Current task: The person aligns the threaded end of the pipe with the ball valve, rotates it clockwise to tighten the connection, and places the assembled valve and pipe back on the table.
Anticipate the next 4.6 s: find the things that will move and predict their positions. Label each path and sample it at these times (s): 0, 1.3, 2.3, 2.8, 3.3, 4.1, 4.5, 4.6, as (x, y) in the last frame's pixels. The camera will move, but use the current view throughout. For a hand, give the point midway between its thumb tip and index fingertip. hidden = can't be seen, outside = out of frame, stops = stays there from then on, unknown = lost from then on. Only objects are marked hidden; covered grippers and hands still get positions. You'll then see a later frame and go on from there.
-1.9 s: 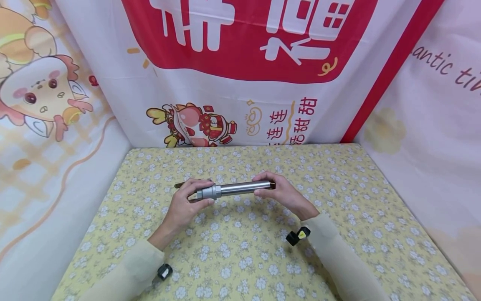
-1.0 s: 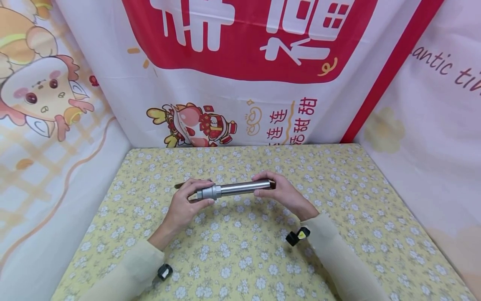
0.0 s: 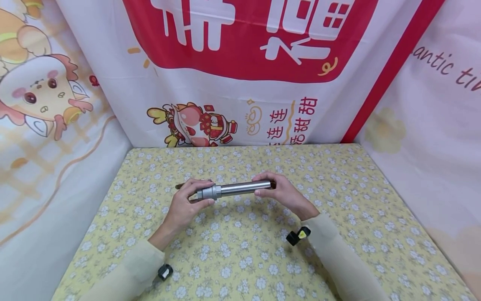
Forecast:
silver metal pipe: (247, 187) (248, 189) (261, 188) (276, 185) (298, 182) (319, 190) (317, 193) (317, 194)
metal ball valve with lever handle: (205, 193) (207, 194) (224, 192) (244, 188) (267, 183) (289, 190) stops
left hand: (211, 192) (212, 194) (231, 192) (248, 189) (272, 184) (291, 191) stops
right hand: (249, 186) (250, 188) (263, 187) (278, 184) (300, 183) (320, 191) stops

